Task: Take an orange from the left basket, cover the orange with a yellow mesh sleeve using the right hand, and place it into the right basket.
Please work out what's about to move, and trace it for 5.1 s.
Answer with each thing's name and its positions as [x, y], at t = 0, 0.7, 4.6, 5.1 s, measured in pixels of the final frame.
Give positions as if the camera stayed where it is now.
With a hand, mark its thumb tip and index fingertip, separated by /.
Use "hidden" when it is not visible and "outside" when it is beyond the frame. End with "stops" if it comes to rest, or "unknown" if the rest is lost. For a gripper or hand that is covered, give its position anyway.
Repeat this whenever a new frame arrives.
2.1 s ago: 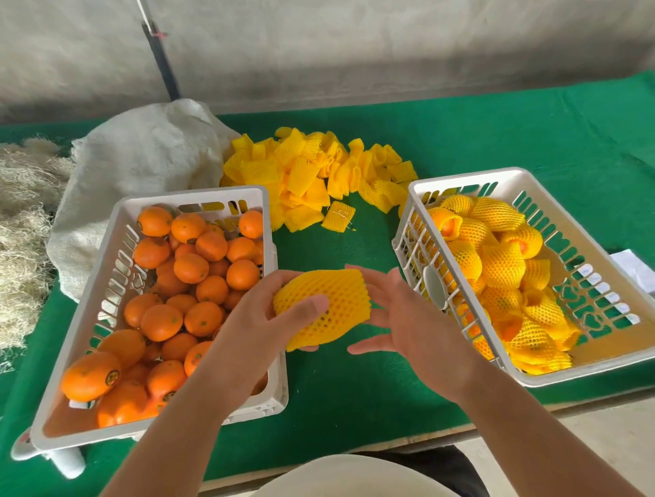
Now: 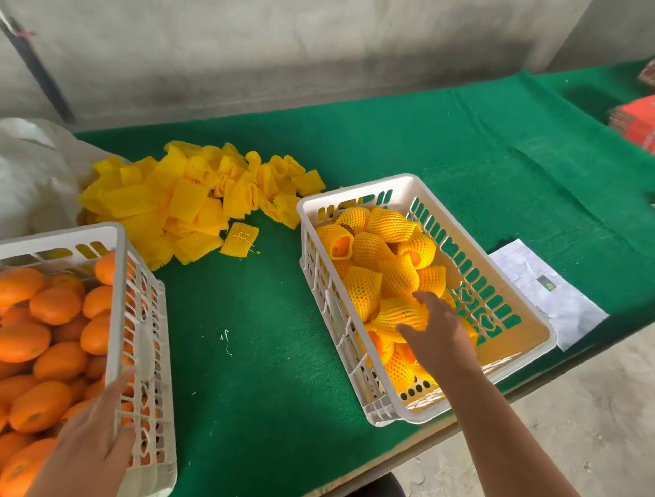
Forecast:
orange with sticker: [99, 334] [99, 334] [113, 300] [92, 314]
yellow mesh sleeve: hidden hidden [193, 277] [205, 261]
left hand: [154, 416]/[155, 361] [128, 405]/[104, 362] [130, 302]/[153, 273] [129, 308]/[140, 268]
right hand: [398, 324]/[415, 294] [247, 302]/[256, 282] [211, 279]/[189, 273] [223, 273]/[198, 268]

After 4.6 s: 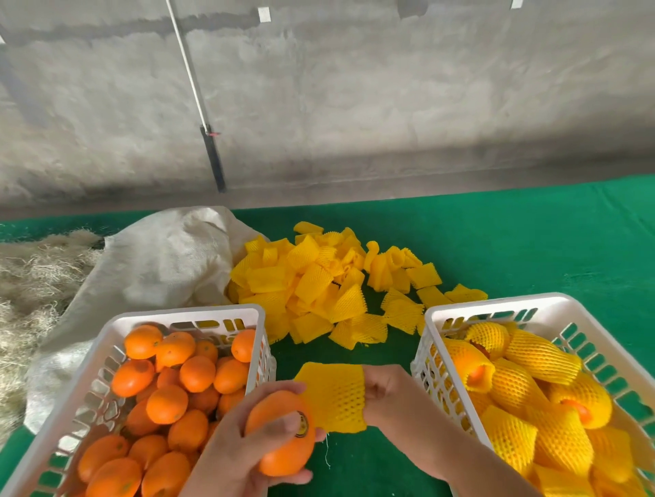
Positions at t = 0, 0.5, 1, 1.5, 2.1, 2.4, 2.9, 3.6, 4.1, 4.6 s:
orange with sticker: [279, 433] [265, 476] outside outside [276, 487] outside outside outside outside outside
yellow mesh sleeve: [333, 397] [352, 389] [351, 427] [372, 451] outside [345, 496] outside outside outside outside
left hand: [305, 456]/[308, 399] [312, 476]/[307, 402] outside/[319, 442] outside/[313, 482] [272, 453]/[288, 413] outside/[283, 444] outside/[273, 449] outside/[296, 493] outside outside
right hand: [349, 403]/[329, 392] [368, 407]/[344, 396] [361, 444]/[348, 460] [367, 465]/[375, 476] outside outside outside outside outside outside

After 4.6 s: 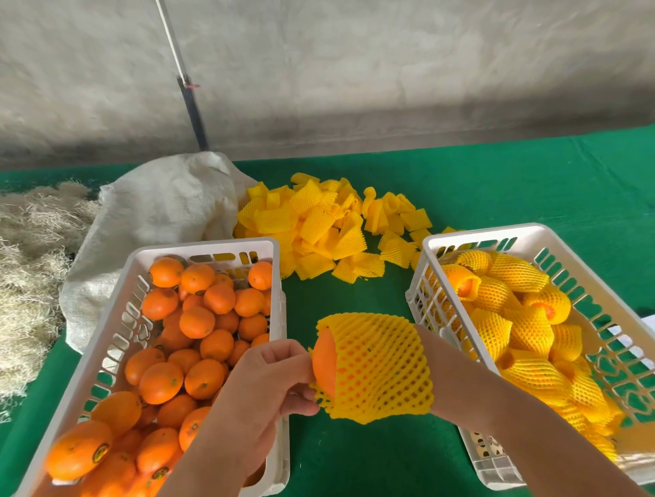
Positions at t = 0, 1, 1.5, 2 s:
orange with sticker: [345, 362] [374, 362] [373, 355] [355, 348]
yellow mesh sleeve: [375, 367] [404, 362] [383, 354] [365, 349]
left hand: [321, 375]/[323, 381] [340, 328]/[359, 316] [307, 324]/[323, 327] [372, 341]/[351, 308]
right hand: [372, 379]/[358, 381] [401, 361]/[391, 390] [389, 368]/[357, 343] [361, 356]/[357, 327]

